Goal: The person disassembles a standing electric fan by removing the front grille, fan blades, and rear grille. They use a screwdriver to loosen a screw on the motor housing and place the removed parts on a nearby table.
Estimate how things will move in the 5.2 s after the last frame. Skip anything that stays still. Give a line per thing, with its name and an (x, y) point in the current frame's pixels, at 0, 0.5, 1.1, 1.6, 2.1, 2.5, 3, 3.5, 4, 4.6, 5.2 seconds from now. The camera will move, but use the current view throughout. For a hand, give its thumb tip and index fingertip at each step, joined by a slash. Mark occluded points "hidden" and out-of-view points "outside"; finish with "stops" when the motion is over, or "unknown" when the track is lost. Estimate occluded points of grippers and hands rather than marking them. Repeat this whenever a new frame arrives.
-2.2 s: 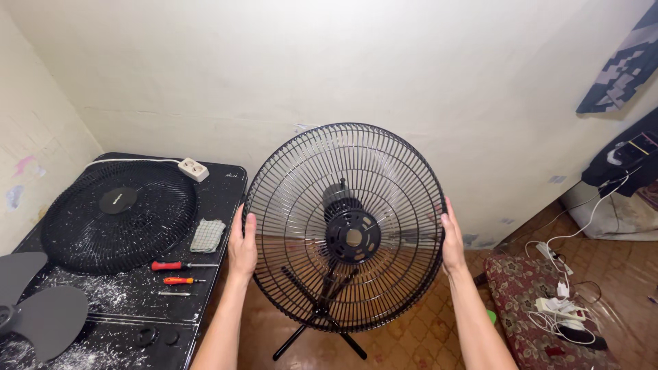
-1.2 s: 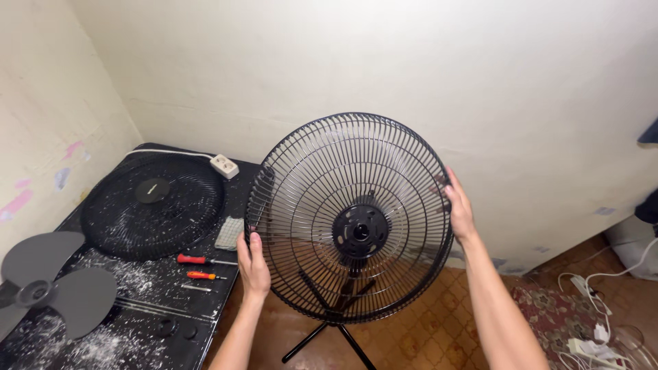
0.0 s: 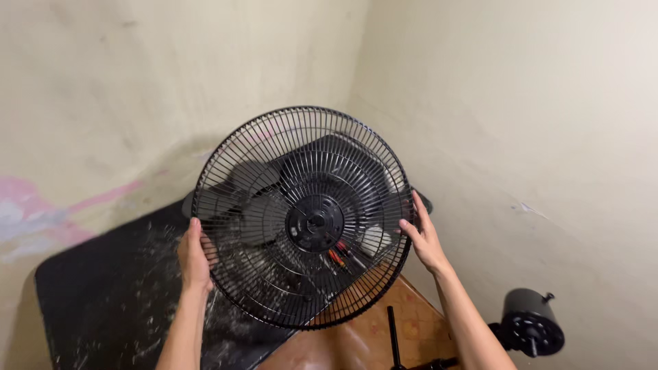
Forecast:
black rear fan grille with open hub: (308, 219) (180, 254) (123, 270) (120, 281) (145, 288) (141, 283) (149, 265) (147, 265) (144, 265) (146, 264) (140, 259)
gray three-blade fan propeller: (241, 200) (241, 200) (241, 200) (241, 200) (241, 200) (249, 193) (249, 193) (243, 192) (243, 192) (249, 192) (245, 186)
left hand: (194, 224)/(206, 238) (68, 301)/(86, 310) (35, 328)/(17, 345) (58, 329)/(42, 346) (82, 330)/(44, 357) (133, 319)/(84, 326) (141, 298)/(96, 302) (143, 300)/(105, 298) (140, 298)/(106, 294) (170, 289)/(145, 282) (179, 265)/(154, 253)
right hand: (403, 222)/(413, 196) (291, 221)/(298, 190) (222, 238)/(236, 208) (208, 255)/(222, 228) (251, 229)/(259, 214) (285, 222)/(284, 226) (298, 213)/(296, 224) (324, 213)/(325, 192) (297, 203)/(308, 203) (290, 222)/(290, 222) (291, 221)/(299, 220)

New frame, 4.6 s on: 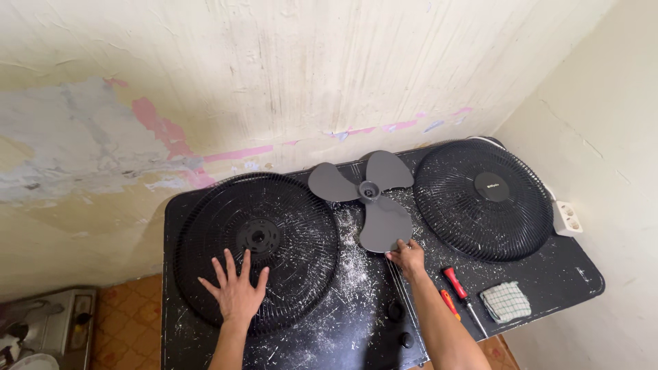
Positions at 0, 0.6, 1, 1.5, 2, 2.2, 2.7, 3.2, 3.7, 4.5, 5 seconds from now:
left hand: (266, 268)/(246, 249) (281, 247)/(263, 225) (293, 245)/(273, 224) (310, 231)/(294, 211) (501, 290)/(510, 283) outside/(610, 368) outside outside outside outside outside
right hand: (400, 237)/(399, 235) (402, 238)/(410, 237) (402, 234)/(397, 235) (417, 242)/(422, 238) (605, 368)/(620, 347) outside outside outside outside outside outside

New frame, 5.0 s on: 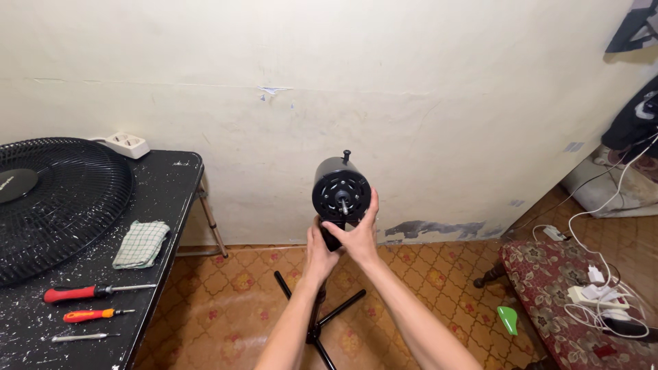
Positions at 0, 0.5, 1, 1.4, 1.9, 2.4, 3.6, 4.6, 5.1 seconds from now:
black fan stand with motor housing: (340, 190) (336, 194) (339, 194) (340, 194) (340, 207) (349, 203) (349, 186) (361, 172) (357, 194)
left hand: (346, 246)/(315, 213) (333, 259)/(315, 222) (327, 257)/(317, 220) (329, 261)/(319, 228) (332, 265)/(328, 238) (341, 208)/(326, 174) (359, 264)/(330, 229) (342, 235)/(336, 204) (335, 251)/(324, 217)
right hand: (326, 223)/(378, 187) (331, 243)/(332, 226) (314, 246)/(326, 228) (326, 243)/(334, 223) (347, 256)/(341, 235) (359, 246)/(367, 227) (349, 232)/(359, 215) (337, 224)/(360, 202) (355, 230)/(361, 219)

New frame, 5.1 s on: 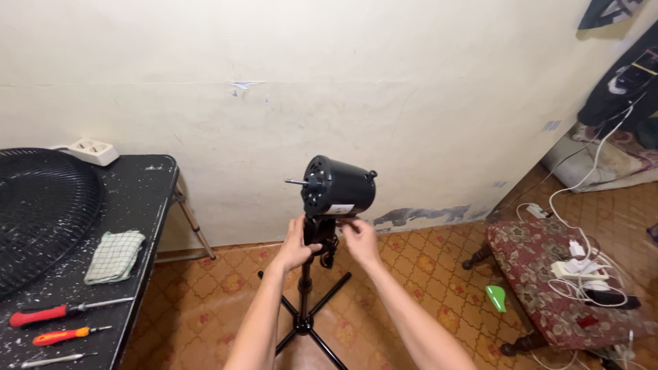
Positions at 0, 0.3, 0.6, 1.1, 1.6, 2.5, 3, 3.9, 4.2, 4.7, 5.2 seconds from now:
black fan stand with motor housing: (338, 187) (342, 192) (343, 197) (334, 180) (338, 189) (299, 199) (336, 200) (345, 192) (342, 192) (334, 192) (334, 192)
large red and black screwdriver: (62, 311) (62, 311) (62, 311) (62, 311) (62, 311) (62, 311) (62, 311) (62, 311) (62, 311) (62, 311) (90, 306)
left hand: (321, 247)/(308, 212) (324, 253)/(307, 225) (342, 242)/(318, 216) (334, 230)/(317, 207) (327, 245)/(314, 223) (321, 250)/(296, 230) (348, 250)/(326, 222) (351, 246)/(330, 218) (345, 249)/(318, 215) (187, 269)/(185, 265) (64, 322)/(79, 299)
right hand: (340, 223)/(345, 212) (374, 201)/(377, 171) (371, 184)/(365, 173) (358, 160)/(351, 160) (366, 166)/(373, 171) (331, 217)/(311, 209) (362, 219)/(345, 207) (367, 213)/(353, 204) (366, 215)/(355, 206) (346, 232)/(342, 229) (329, 248)/(325, 246)

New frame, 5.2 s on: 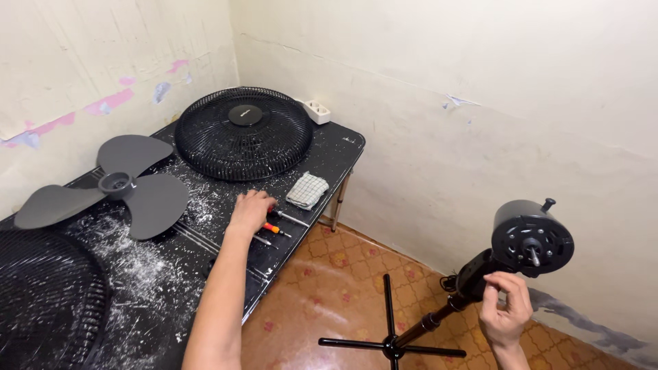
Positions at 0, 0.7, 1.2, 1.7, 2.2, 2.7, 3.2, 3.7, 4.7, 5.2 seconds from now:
black fan stand with motor housing: (531, 238) (531, 238) (531, 238) (531, 238) (531, 238) (519, 241) (503, 238) (508, 240) (514, 244) (504, 225)
large red and black screwdriver: (278, 214) (294, 189) (462, 231) (554, 291) (565, 309) (575, 319) (590, 327) (577, 325) (586, 324) (601, 332)
left hand: (261, 214)/(274, 205) (290, 191)/(297, 181) (459, 236)/(461, 220) (575, 280)/(572, 258) (567, 253)/(568, 253) (536, 232)/(540, 219) (481, 290)/(473, 247) (494, 288)/(483, 248) (489, 291)/(476, 236) (499, 275)/(480, 251)
right hand: (492, 282)/(490, 278) (504, 292)/(503, 286) (500, 305)/(499, 295) (520, 315)/(525, 300) (566, 329)/(558, 300) (584, 337)/(579, 306) (591, 337)/(578, 320) (579, 339)/(569, 317) (593, 349)/(591, 329) (607, 360)/(607, 338)

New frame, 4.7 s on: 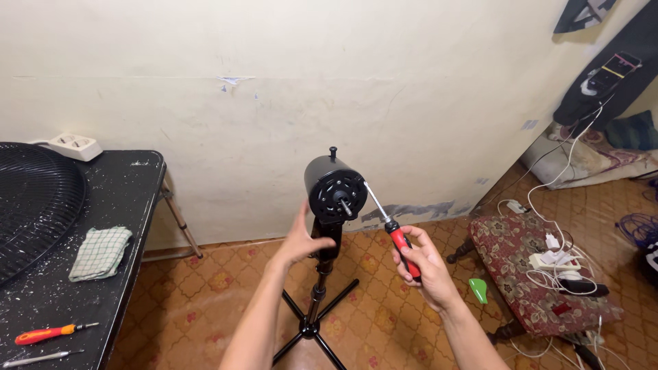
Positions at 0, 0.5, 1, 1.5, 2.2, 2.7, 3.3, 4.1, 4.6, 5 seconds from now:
black fan stand with motor housing: (335, 189) (320, 178) (314, 183) (318, 186) (317, 186) (317, 184) (321, 187) (316, 185) stops
large red and black screwdriver: (394, 231) (403, 231) (377, 227) (368, 211) (366, 212) (365, 203) (365, 194) (373, 226) (347, 241) (345, 243)
left hand: (334, 241)/(306, 198) (335, 223)/(314, 210) (287, 217)/(283, 197) (302, 157)/(327, 159) (301, 162)/(325, 166) (308, 161)/(327, 165) (323, 183)/(332, 164) (316, 195)/(311, 158) (316, 210)/(303, 165) (318, 209)/(304, 166)
right hand: (404, 248)/(400, 232) (414, 250)/(410, 233) (392, 240)/(385, 223) (382, 220)/(373, 210) (383, 221)/(374, 212) (378, 211)/(373, 204) (368, 207)/(374, 188) (377, 240)/(367, 211) (360, 244)/(344, 225) (355, 248)/(341, 228)

